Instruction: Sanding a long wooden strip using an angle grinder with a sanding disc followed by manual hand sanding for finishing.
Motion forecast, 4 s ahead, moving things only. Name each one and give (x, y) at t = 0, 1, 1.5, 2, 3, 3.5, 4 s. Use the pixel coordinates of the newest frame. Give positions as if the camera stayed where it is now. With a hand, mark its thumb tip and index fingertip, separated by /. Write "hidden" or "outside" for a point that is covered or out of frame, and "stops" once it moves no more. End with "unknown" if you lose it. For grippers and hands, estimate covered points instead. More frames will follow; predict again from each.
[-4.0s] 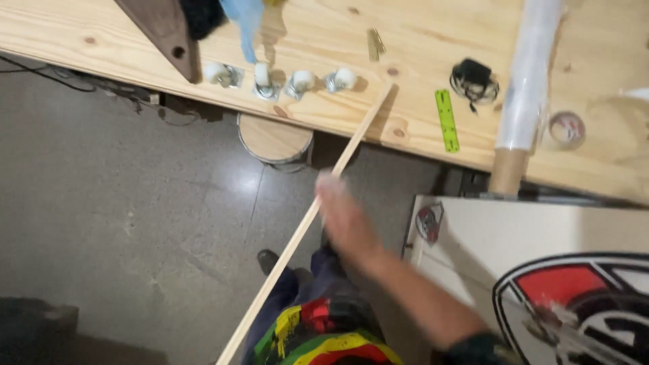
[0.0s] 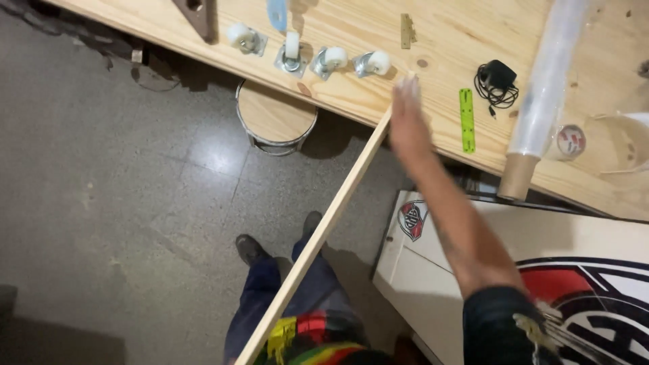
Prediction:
long wooden strip: hidden hidden (286, 250) (229, 253) (161, 317) (168, 339) (237, 271)
piece of sandpaper: (407, 87) (327, 176) (244, 256) (166, 284) outside outside (176, 334)
right hand: (392, 99)/(401, 82) (322, 191)/(327, 192) (281, 225)/(257, 210) (186, 318)/(160, 290) outside outside outside/(175, 323)

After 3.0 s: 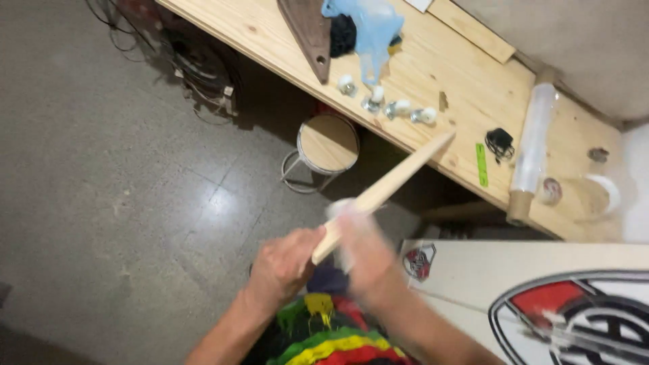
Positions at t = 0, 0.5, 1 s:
piece of sandpaper: (342, 215) (347, 241) (368, 214)
left hand: (313, 249)/(320, 231) (341, 243)/(323, 258) (345, 271)/(337, 253)
right hand: (328, 250)/(339, 218) (356, 273)/(336, 250) (366, 239)/(363, 210)

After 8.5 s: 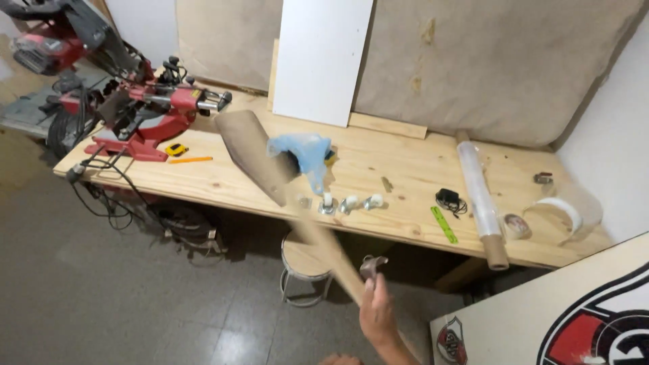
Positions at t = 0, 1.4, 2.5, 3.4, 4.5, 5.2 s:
long wooden strip: (327, 248) (338, 201) hidden (340, 194) (300, 225) (306, 224)
piece of sandpaper: (372, 267) (425, 221) (371, 148) (338, 162) (331, 185) (342, 184)
right hand: (370, 284)/(376, 277) (432, 239)/(427, 215) (382, 177)/(368, 153) (347, 197)/(336, 162) (333, 211)/(320, 188) (346, 213)/(332, 186)

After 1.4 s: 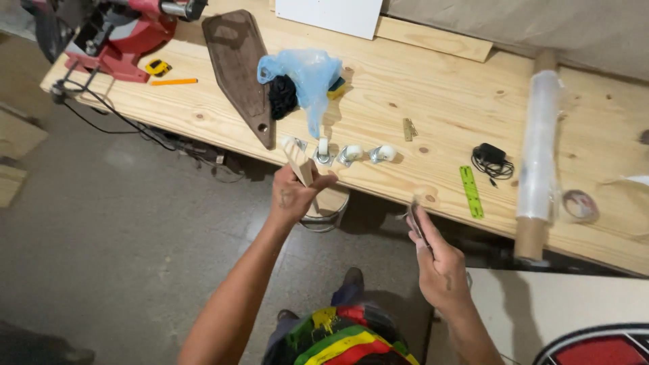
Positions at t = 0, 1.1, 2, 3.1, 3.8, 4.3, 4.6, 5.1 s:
long wooden strip: (303, 172) hidden (303, 166) (250, 201) (258, 200) (271, 203) (253, 196) (284, 157)
piece of sandpaper: (416, 217) (334, 113) (282, 133) (254, 178) (282, 169) (292, 159) (272, 162) (306, 187)
left hand: (334, 177)/(312, 187) (350, 134)/(340, 141) (317, 166)/(315, 161) (312, 188)/(310, 179) (323, 186)/(322, 176) (331, 188)/(333, 186) (317, 170)/(321, 168) (294, 160)/(287, 151)
right hand: (418, 244)/(421, 210) (345, 164)/(325, 124) (292, 186)/(275, 134) (254, 215)/(240, 179) (284, 212)/(269, 171) (288, 214)/(273, 173) (275, 216)/(260, 175) (317, 228)/(298, 191)

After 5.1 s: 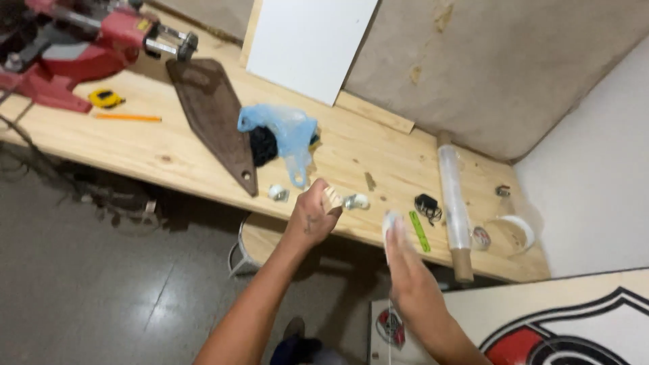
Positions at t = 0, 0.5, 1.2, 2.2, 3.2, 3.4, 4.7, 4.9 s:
long wooden strip: (328, 201) (307, 231) (324, 228) (327, 235) (336, 240) (336, 246) (346, 244) (363, 228)
piece of sandpaper: (390, 225) (373, 209) (391, 198) (393, 199) (394, 218) (396, 223) (408, 219) (410, 236)
left hand: (339, 203)/(330, 195) (360, 203)/(350, 196) (378, 211)/(366, 201) (359, 235)/(359, 224) (369, 239)/(374, 234) (371, 242)/(376, 235) (376, 245)/(379, 239) (370, 225)/(371, 224)
right hand: (402, 260)/(386, 229) (367, 235)/(378, 203) (390, 229)/(389, 191) (401, 251)/(390, 206) (421, 258)/(389, 221) (420, 256)/(397, 223) (414, 258)/(403, 227) (438, 281)/(415, 247)

